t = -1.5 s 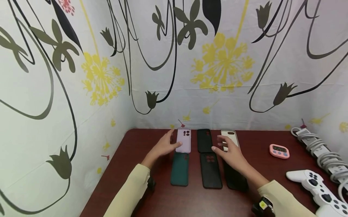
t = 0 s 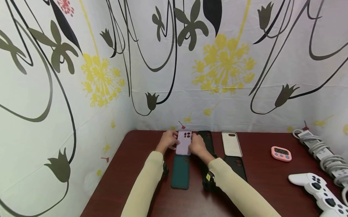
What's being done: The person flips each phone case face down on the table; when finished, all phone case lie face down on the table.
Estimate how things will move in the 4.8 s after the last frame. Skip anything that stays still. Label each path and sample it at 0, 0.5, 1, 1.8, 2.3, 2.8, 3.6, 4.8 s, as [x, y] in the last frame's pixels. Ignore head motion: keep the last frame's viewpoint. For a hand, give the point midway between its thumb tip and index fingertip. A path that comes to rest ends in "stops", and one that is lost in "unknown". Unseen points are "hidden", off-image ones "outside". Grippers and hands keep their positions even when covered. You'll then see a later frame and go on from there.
lilac phone case: [184, 143] [184, 142] [183, 143] [183, 140] [186, 139] [188, 139] [189, 137] [183, 139]
left hand: [182, 138] [181, 137] [180, 137] [182, 134] [187, 132] [188, 136] [191, 136] [181, 138]
right hand: [195, 143] [194, 144] [192, 143] [188, 138] [189, 135] [191, 134] [194, 133] [192, 138]

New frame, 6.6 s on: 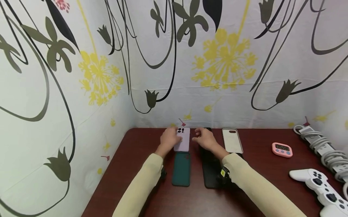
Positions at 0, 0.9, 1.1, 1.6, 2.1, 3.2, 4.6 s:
left hand: [183, 134] [205, 137] [204, 136] [203, 136] [201, 131] [209, 131] [208, 135]
right hand: [197, 135] [216, 138] [217, 139] [216, 139] [210, 139] [208, 131] [216, 130]

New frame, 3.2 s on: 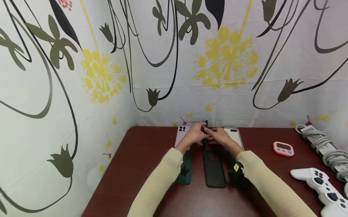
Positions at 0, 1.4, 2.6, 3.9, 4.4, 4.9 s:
left hand: [211, 129] [209, 134] [205, 134] [205, 136] [209, 131] [224, 128]
right hand: [209, 130] [217, 129] [216, 133] [216, 137] [231, 130] [242, 132]

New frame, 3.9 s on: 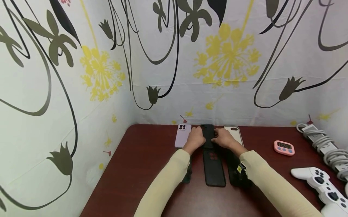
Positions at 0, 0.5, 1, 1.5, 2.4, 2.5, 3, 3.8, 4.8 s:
cream and grey phone case: [235, 136] [235, 136] [235, 136] [234, 139] [234, 138] [235, 138] [234, 138] [227, 135] [227, 134]
left hand: [206, 135] [209, 129] [224, 127] [230, 133] [230, 140] [231, 140] [230, 137] [226, 130] [232, 130]
right hand: [216, 135] [231, 129] [242, 131] [245, 135] [243, 137] [243, 137] [243, 136] [234, 134] [232, 128]

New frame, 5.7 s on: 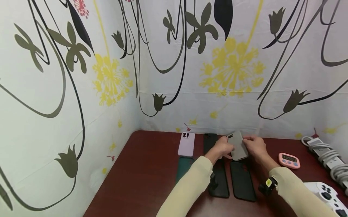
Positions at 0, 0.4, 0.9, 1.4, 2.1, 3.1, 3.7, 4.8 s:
left hand: [236, 144] [237, 147] [235, 147] [232, 144] [231, 142] [232, 149] [232, 149] [243, 167]
right hand: [247, 139] [248, 141] [248, 141] [247, 143] [246, 143] [246, 144] [247, 144] [252, 164]

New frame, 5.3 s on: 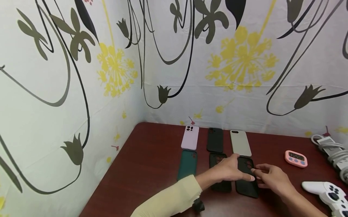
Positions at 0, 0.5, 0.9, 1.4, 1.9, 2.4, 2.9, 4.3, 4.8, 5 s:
large black phone case: [247, 177] [247, 178] [251, 178] [251, 177] [249, 175] [245, 175] [237, 175] [250, 173] stops
left hand: [249, 166] [250, 166] [252, 167] [254, 166] [252, 166] [248, 166] [239, 165] [243, 165] [243, 168] [242, 168]
right hand: [256, 167] [257, 166] [260, 165] [265, 163] [260, 161] [253, 164] [243, 168] [256, 166] [255, 169] [254, 169]

